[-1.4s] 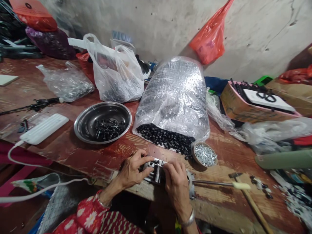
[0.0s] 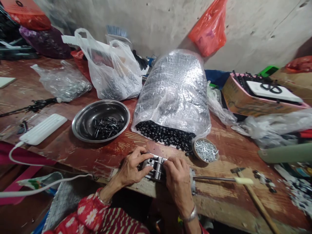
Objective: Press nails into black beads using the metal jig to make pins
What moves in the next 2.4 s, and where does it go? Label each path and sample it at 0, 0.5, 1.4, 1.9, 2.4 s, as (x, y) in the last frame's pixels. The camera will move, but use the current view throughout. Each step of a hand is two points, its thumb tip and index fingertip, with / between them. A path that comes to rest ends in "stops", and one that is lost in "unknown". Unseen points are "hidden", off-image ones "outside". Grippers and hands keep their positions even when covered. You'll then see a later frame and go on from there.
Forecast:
small bunch of silver nails: (163, 162) (162, 160) (206, 154) hidden hidden
left hand: (150, 167)/(152, 156) (150, 167)/(154, 157) (151, 169)/(153, 157) (152, 166)/(154, 158) (169, 164)/(168, 166)
right hand: (168, 166)/(164, 166) (167, 164)/(163, 166) (208, 154)/(207, 153) (241, 197)/(246, 191) (244, 211)/(246, 206)

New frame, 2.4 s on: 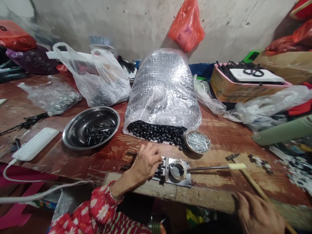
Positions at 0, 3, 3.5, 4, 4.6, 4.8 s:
metal jig lever with cream handle: (217, 168) hidden hidden hidden (226, 177) (217, 168)
bunch of black bead-headed pins: (159, 170) (159, 170) (159, 170) (147, 167) (100, 133) (96, 132)
left hand: (161, 160)/(160, 162) (146, 177)/(146, 153) (142, 168)/(145, 157) (144, 170)/(148, 169) (105, 133)/(103, 131) (102, 132)/(100, 129)

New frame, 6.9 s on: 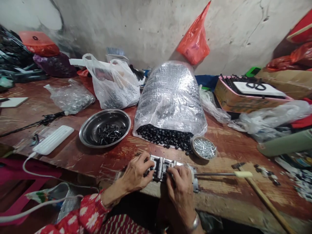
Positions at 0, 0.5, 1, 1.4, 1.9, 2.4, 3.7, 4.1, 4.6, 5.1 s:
small bunch of silver nails: hidden hidden hidden (198, 146) (196, 144) (195, 144) (166, 164) (165, 161) stops
left hand: (151, 170)/(153, 167) (150, 169)/(152, 169) (150, 169)/(152, 167) (150, 169)/(152, 167) (150, 168)/(152, 167) (150, 168)/(152, 168) (155, 167)/(160, 169) (155, 170)/(161, 171) stops
right hand: (169, 174)/(167, 171) (172, 178)/(169, 171) (201, 147)/(197, 144) (200, 145)/(198, 147) (196, 144)/(193, 145) (196, 144)/(193, 145) (171, 164)/(167, 164) (169, 165)/(166, 166) (168, 165)/(166, 167) (168, 165)/(165, 164)

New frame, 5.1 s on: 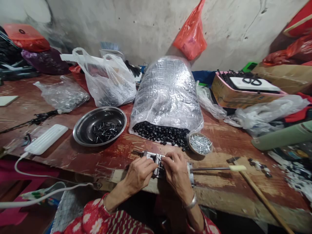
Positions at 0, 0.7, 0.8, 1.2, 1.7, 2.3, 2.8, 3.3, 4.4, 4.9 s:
metal jig lever with cream handle: (218, 169) (218, 169) (218, 169) (223, 182) (208, 198) (220, 169) stops
small bunch of silver nails: (160, 157) (162, 157) (160, 165) (160, 165) (160, 165) hidden hidden hidden hidden hidden
few black beads: hidden hidden hidden hidden hidden (148, 137) (152, 137) (148, 137) (150, 158) (151, 158)
few black beads: hidden hidden hidden hidden hidden hidden (165, 140) (173, 149) (170, 163) (167, 164)
left hand: (152, 167)/(158, 167) (151, 167)/(158, 167) (151, 167)/(158, 166) (151, 164)/(154, 162) (149, 159)/(153, 156) (146, 140)/(149, 139) (151, 138)/(152, 136) (148, 138)/(149, 137) (149, 158)/(152, 157) (150, 157)/(151, 157)
right hand: (164, 161)/(161, 161) (170, 161)/(163, 158) (180, 161)/(174, 155) (209, 180)/(211, 174) (213, 211)/(212, 198) (190, 166)/(189, 164) (168, 143)/(165, 143) (175, 150)/(172, 148) (175, 165)/(170, 163) (172, 165)/(167, 164)

